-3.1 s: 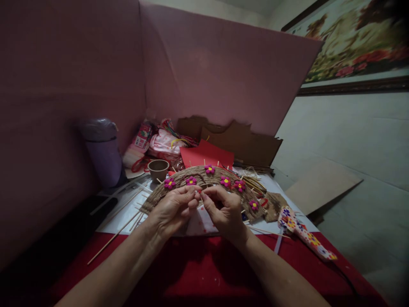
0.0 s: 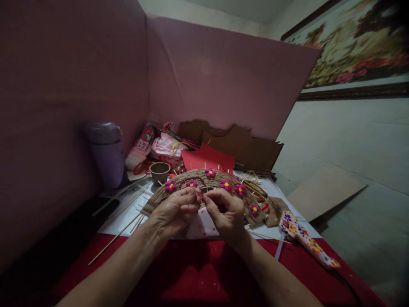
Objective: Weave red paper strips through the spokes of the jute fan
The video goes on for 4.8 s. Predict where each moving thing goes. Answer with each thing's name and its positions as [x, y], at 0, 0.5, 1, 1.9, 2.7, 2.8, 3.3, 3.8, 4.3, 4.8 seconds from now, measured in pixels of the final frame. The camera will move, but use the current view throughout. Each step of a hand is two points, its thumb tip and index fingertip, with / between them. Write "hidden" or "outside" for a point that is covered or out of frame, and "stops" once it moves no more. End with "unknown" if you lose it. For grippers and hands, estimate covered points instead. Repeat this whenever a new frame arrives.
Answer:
thin red strip: [202, 196] [201, 197] [205, 189] [202, 194] [201, 197] [197, 198] [189, 187] [188, 185] [185, 193] [202, 220]
left hand: [200, 193]/[199, 194] [199, 192]/[199, 192] [201, 192]/[202, 194] [198, 185]/[192, 190] [182, 176]/[172, 182] [177, 173]/[167, 182] [171, 172]/[161, 180] [167, 170]/[155, 180] [169, 171]/[159, 181] [201, 191]/[198, 195]
right hand: [204, 201]/[202, 201] [204, 202]/[202, 202] [209, 187]/[210, 192] [215, 180]/[201, 194] [214, 182]/[193, 202] [214, 182]/[193, 199] [203, 202]/[200, 199] [205, 196]/[206, 195] [207, 197]/[206, 201] [199, 207]/[195, 198]

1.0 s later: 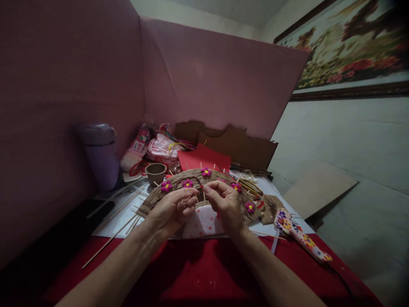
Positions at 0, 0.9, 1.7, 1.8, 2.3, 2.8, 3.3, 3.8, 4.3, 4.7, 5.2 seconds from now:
thin red strip: [201, 188] [197, 193] [197, 196] [193, 197] [184, 187] [183, 185] [181, 192] [197, 218] [204, 223] [205, 225] [207, 222]
left hand: [196, 192]/[197, 193] [193, 185]/[188, 190] [177, 176]/[168, 183] [172, 173]/[162, 182] [167, 172]/[157, 180] [162, 170]/[150, 181] [164, 171]/[154, 181] [196, 190]/[193, 194] [197, 187]/[194, 195] [199, 189]/[192, 204] [198, 189]/[194, 203]
right hand: [204, 187]/[205, 192] [210, 179]/[197, 193] [209, 181]/[189, 202] [209, 181]/[189, 199] [198, 201]/[196, 198] [201, 195]/[201, 195] [203, 196]/[201, 201] [194, 206]/[191, 198] [200, 194]/[204, 201] [198, 198]/[202, 202] [196, 197]/[197, 201]

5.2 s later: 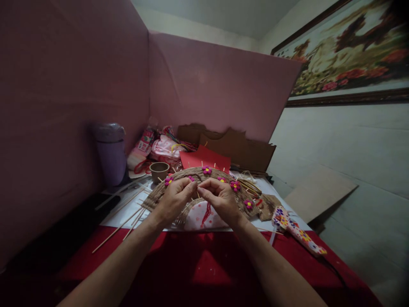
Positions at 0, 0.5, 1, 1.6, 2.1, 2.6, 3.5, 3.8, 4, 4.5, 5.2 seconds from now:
left hand: [199, 182]/[195, 195] [199, 184]/[193, 192] [197, 181]/[190, 196] [190, 179]/[188, 182] [190, 190]/[193, 179] [194, 183]/[195, 182] [193, 190]/[193, 183] [194, 188]/[194, 184] [195, 188]/[195, 185] [194, 189]/[195, 185] [196, 192]/[198, 185]

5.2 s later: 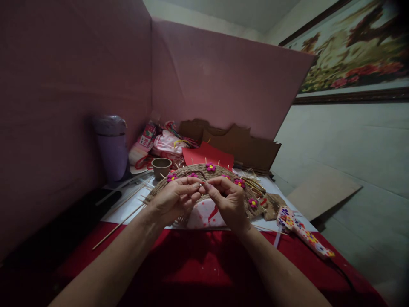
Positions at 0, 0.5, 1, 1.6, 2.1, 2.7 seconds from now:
thin red strip: [213, 211] [214, 212] [213, 213] [214, 212] [214, 211] [219, 204]
small white bead: hidden hidden hidden [199, 183] [198, 184] [194, 190]
left hand: [201, 189]/[203, 182] [204, 188]/[203, 185] [204, 184]/[200, 184] [201, 188]/[202, 184] [200, 186]/[202, 184] [194, 185]/[201, 175]
right hand: [205, 186]/[204, 187] [204, 186]/[204, 188] [203, 187]/[202, 188] [205, 184]/[205, 186] [208, 182]/[207, 184] [217, 177]/[216, 180]

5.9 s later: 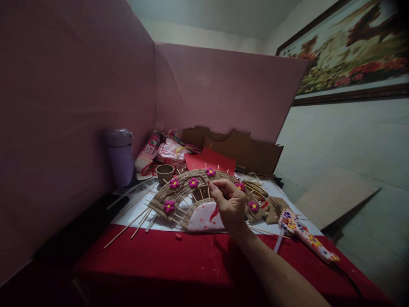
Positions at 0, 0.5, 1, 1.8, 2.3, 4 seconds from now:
thin red strip: [215, 212] [214, 213] [213, 214] [208, 217] [209, 216] [213, 211]
right hand: [211, 185]/[210, 189] [207, 186]/[206, 189] [206, 189]/[204, 190] [201, 193]/[198, 195] [201, 191]/[200, 194] [202, 186]/[202, 190]

